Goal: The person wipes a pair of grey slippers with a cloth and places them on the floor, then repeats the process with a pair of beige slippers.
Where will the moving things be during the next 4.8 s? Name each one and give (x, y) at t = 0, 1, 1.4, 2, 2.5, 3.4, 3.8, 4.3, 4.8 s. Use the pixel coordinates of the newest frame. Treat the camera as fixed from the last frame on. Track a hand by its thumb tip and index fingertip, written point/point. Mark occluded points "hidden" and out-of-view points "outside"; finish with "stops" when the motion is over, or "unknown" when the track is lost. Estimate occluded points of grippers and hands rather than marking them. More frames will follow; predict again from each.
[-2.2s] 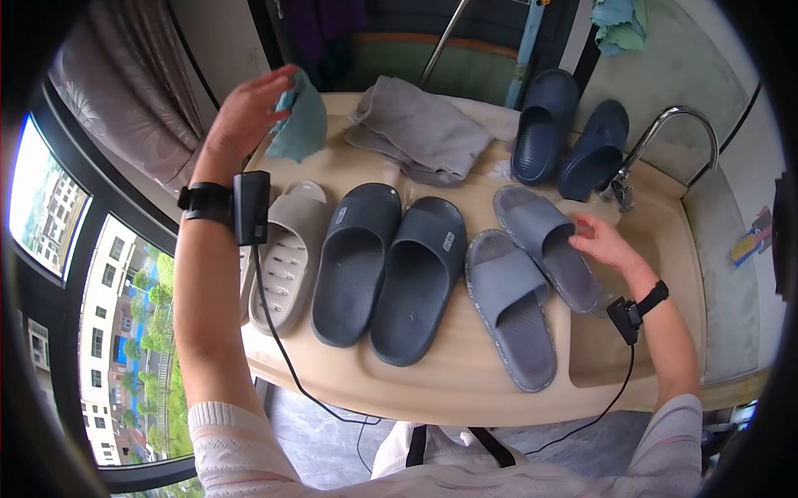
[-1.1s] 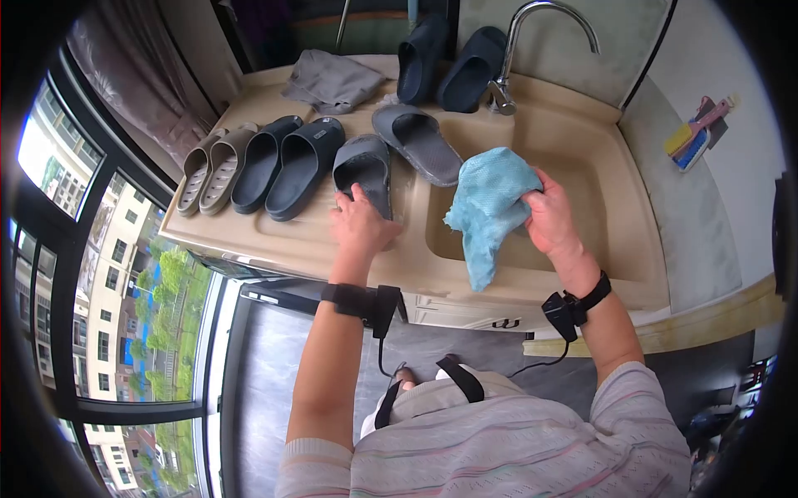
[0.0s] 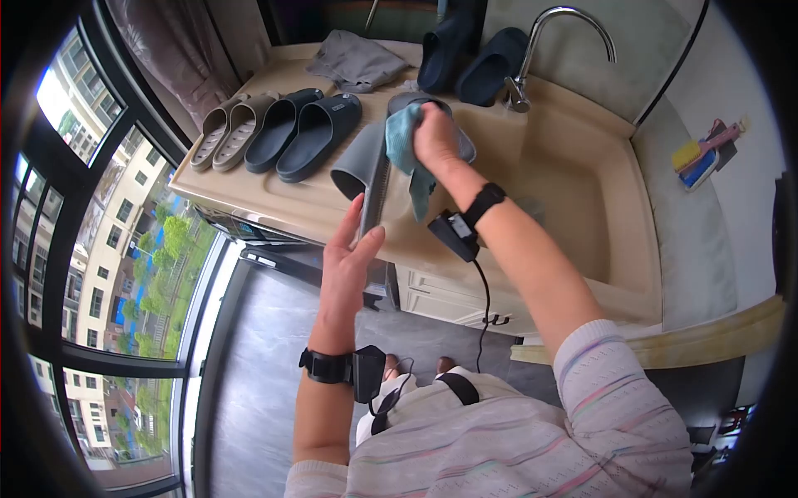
teal cloth: (405, 143) (384, 202) (379, 209) (362, 230) (378, 230) (381, 304) (364, 251) (401, 179) (385, 167)
grey slipper: (365, 181) (375, 224) (375, 218) (375, 203) (369, 223) (387, 225) (389, 214) (358, 231) (339, 209)
left hand: (377, 227)/(366, 197) (348, 244)/(369, 245) (346, 241)/(366, 241) (333, 239)/(356, 235) (359, 258)/(370, 253) (336, 238)/(368, 239) (367, 271)/(372, 253) (314, 252)/(318, 232) (343, 206)/(332, 202)
right hand: (415, 113)/(415, 112) (370, 229)/(367, 206) (369, 253)/(351, 229) (363, 266)/(346, 249) (386, 229)/(378, 197) (392, 311)/(385, 293) (372, 263)/(370, 248) (410, 188)/(406, 181) (390, 175)/(393, 164)

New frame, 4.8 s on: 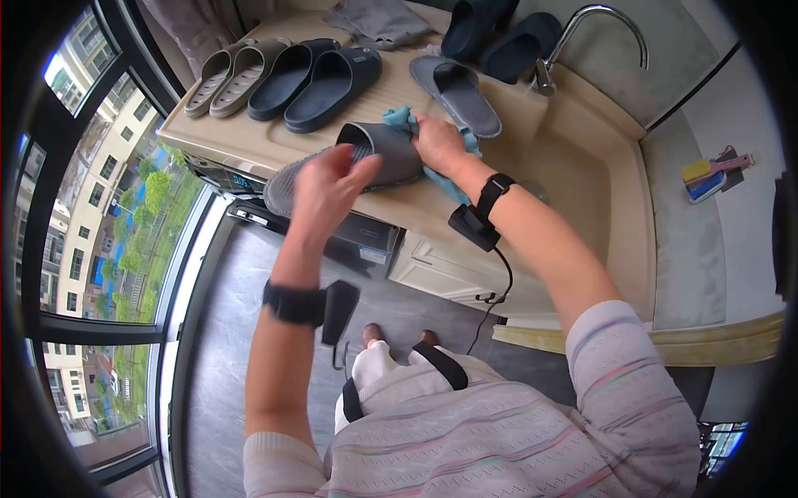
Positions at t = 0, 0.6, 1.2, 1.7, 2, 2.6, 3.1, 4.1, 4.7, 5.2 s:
teal cloth: (408, 127) (402, 126) (379, 137) (408, 199) (458, 139) (344, 166) (350, 181) (450, 177) (349, 158) (380, 224)
grey slipper: (355, 166) (355, 166) (329, 175) (367, 161) (356, 143) (364, 172) stops
left hand: (370, 162)/(354, 157) (381, 133)/(381, 133) (355, 102)/(384, 126) (351, 102)/(373, 130) (340, 103)/(357, 110) (354, 214)/(357, 211) (364, 209)/(367, 200) (362, 210)/(370, 210) (364, 213)/(370, 214) (358, 207)/(367, 206)
right hand: (413, 136)/(416, 125) (418, 122)/(418, 120) (373, 119)/(385, 113) (414, 203)/(417, 197) (471, 125)/(459, 122) (349, 179)/(357, 158) (366, 175)/(361, 159) (450, 154)/(428, 154) (362, 151)/(366, 144) (408, 222)/(391, 211)

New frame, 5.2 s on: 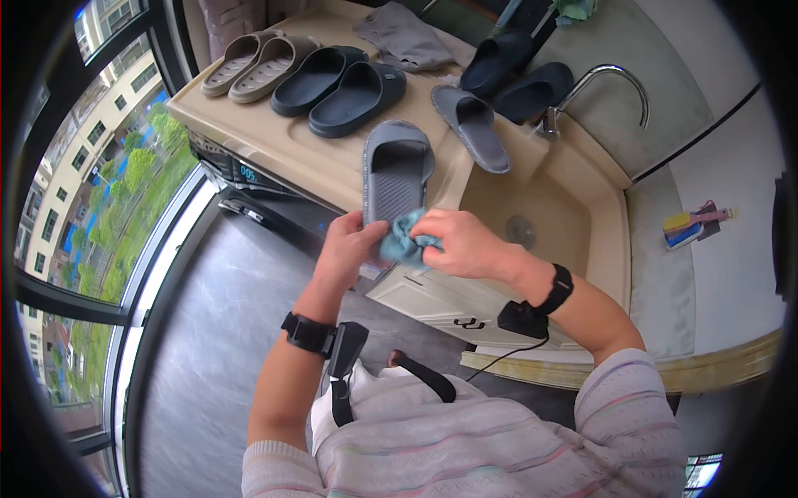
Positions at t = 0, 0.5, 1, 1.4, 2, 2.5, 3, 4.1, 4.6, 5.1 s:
teal cloth: (405, 239) (462, 137) (456, 135) (411, 172) (452, 147) (417, 211) (433, 200) (421, 194) (423, 197) (388, 155)
grey slipper: (395, 187) (331, 171) (226, 104) (237, 102) stops
grey slipper: (470, 127) (464, 109) (464, 105) (416, 136) (422, 171) (421, 162) (415, 176) (407, 176) (415, 174) (413, 183)
left hand: (384, 220)/(389, 220) (295, 214)/(307, 207) (219, 128)/(226, 129) (249, 148)/(246, 157) (444, 234)/(435, 255) (421, 236)/(422, 248) (415, 228)/(410, 250) (410, 229)/(411, 235) stops
right hand: (432, 241)/(417, 228) (468, 140)/(478, 124) (463, 148)/(475, 119) (418, 194)/(430, 160) (481, 159)/(476, 137) (440, 231)/(425, 211) (447, 220)/(442, 200) (415, 210)/(400, 188) (452, 180)/(457, 150) (399, 165)/(398, 158)

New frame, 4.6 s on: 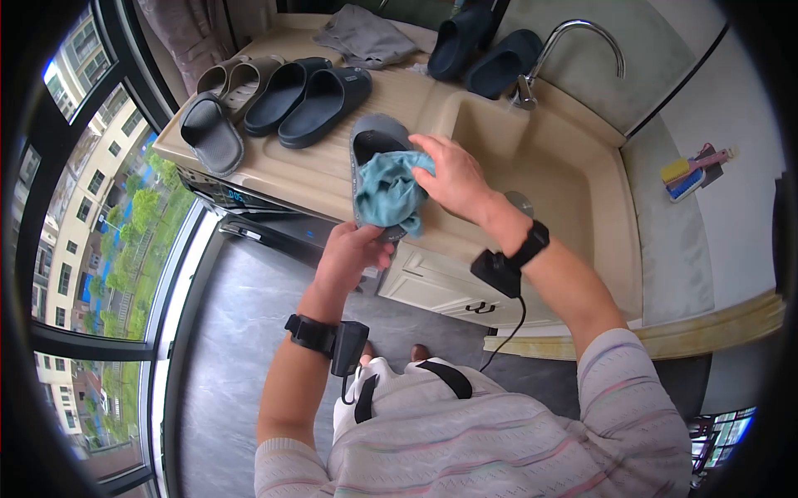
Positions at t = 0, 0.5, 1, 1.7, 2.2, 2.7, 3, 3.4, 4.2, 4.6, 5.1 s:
teal cloth: (390, 189) (358, 155) (432, 207) (389, 123) (409, 152) (426, 217) (460, 188) (365, 144) (380, 150) (450, 134) (391, 155)
grey slipper: (380, 168) (379, 177) (371, 182) (353, 164) (351, 163) (355, 160) (362, 156) (362, 167) (359, 160) (393, 178) (368, 182)
left hand: (379, 222)/(385, 228) (383, 225)/(386, 232) (322, 214)/(325, 220) (370, 185)/(363, 167) (374, 188)/(365, 173) (371, 182)/(360, 154) (322, 211)/(329, 158) (353, 222)/(351, 178) (353, 217)/(352, 178) (346, 235)/(367, 188) (380, 136)/(402, 141)
right hand: (415, 167)/(416, 137) (369, 162)/(369, 156) (457, 216)/(441, 205) (397, 125)/(393, 123) (403, 132)/(402, 127) (428, 210)/(424, 206) (456, 160)/(453, 159) (372, 142)/(375, 131) (375, 117)/(383, 114) (437, 110)/(443, 111) (396, 160)/(399, 145)

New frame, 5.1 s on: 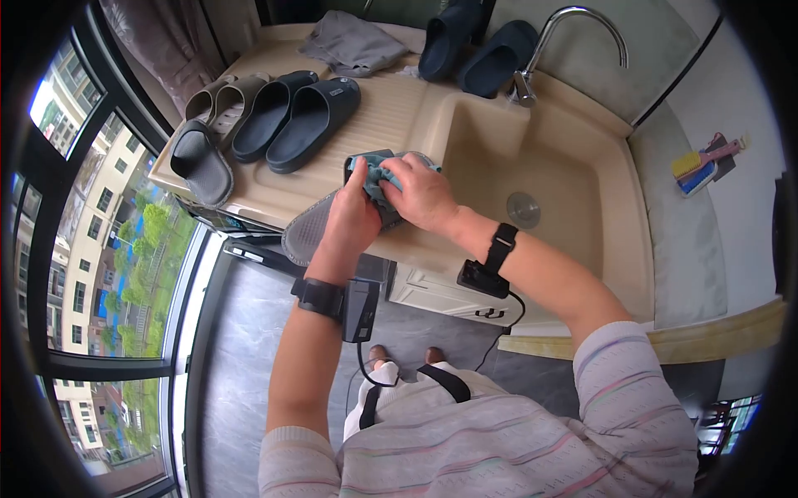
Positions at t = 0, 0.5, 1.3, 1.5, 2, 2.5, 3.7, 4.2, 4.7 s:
teal cloth: (378, 177) (373, 190) (358, 222) (346, 200) (386, 269) (345, 240) (382, 225) (369, 298) (375, 265)
grey slipper: (355, 209) (358, 202) (379, 210) (378, 211) (382, 209) (381, 215) (360, 200) (358, 240) (371, 261)
left hand: (363, 160)/(388, 161) (348, 165)/(376, 161) (340, 251)/(352, 246) (368, 250)/(382, 249) (364, 251)/(376, 248) (330, 252)/(342, 244) (342, 254)/(373, 254) (326, 279)/(362, 264) (339, 289)/(363, 257)
right hand: (383, 182)/(385, 165) (381, 191)/(388, 183) (379, 246)/(362, 227) (376, 185)/(373, 178) (406, 296)/(395, 280) (393, 215)/(396, 176) (392, 276)/(374, 240) (392, 324)/(363, 308) (382, 302)/(361, 270)

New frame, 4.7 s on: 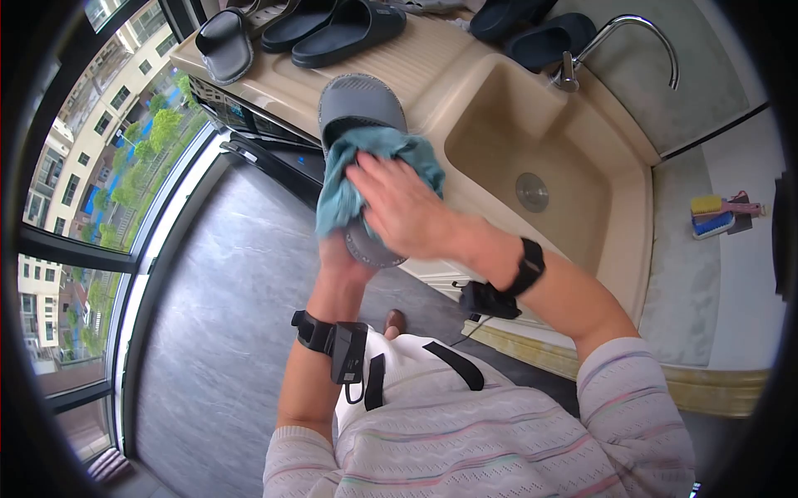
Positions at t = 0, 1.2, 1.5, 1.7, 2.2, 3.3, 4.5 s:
teal cloth: (372, 164) (379, 107) (393, 91) (446, 63) (447, 148) (352, 120) (436, 95)
grey slipper: (368, 162) (391, 153) (390, 150) (407, 133) (426, 186) (336, 159) (348, 165)
left hand: (323, 182)/(361, 157) (393, 217)/(385, 156) (380, 218)/(371, 154) (372, 217)/(379, 152) (387, 236)/(392, 170) (306, 150)/(375, 159) (314, 167)/(373, 172)
right hand: (365, 209)/(354, 165) (391, 103)/(383, 72) (382, 59)/(372, 45) (445, 42)/(444, 36) (444, 136)/(442, 126) (339, 178)/(339, 135) (452, 83)/(437, 77)

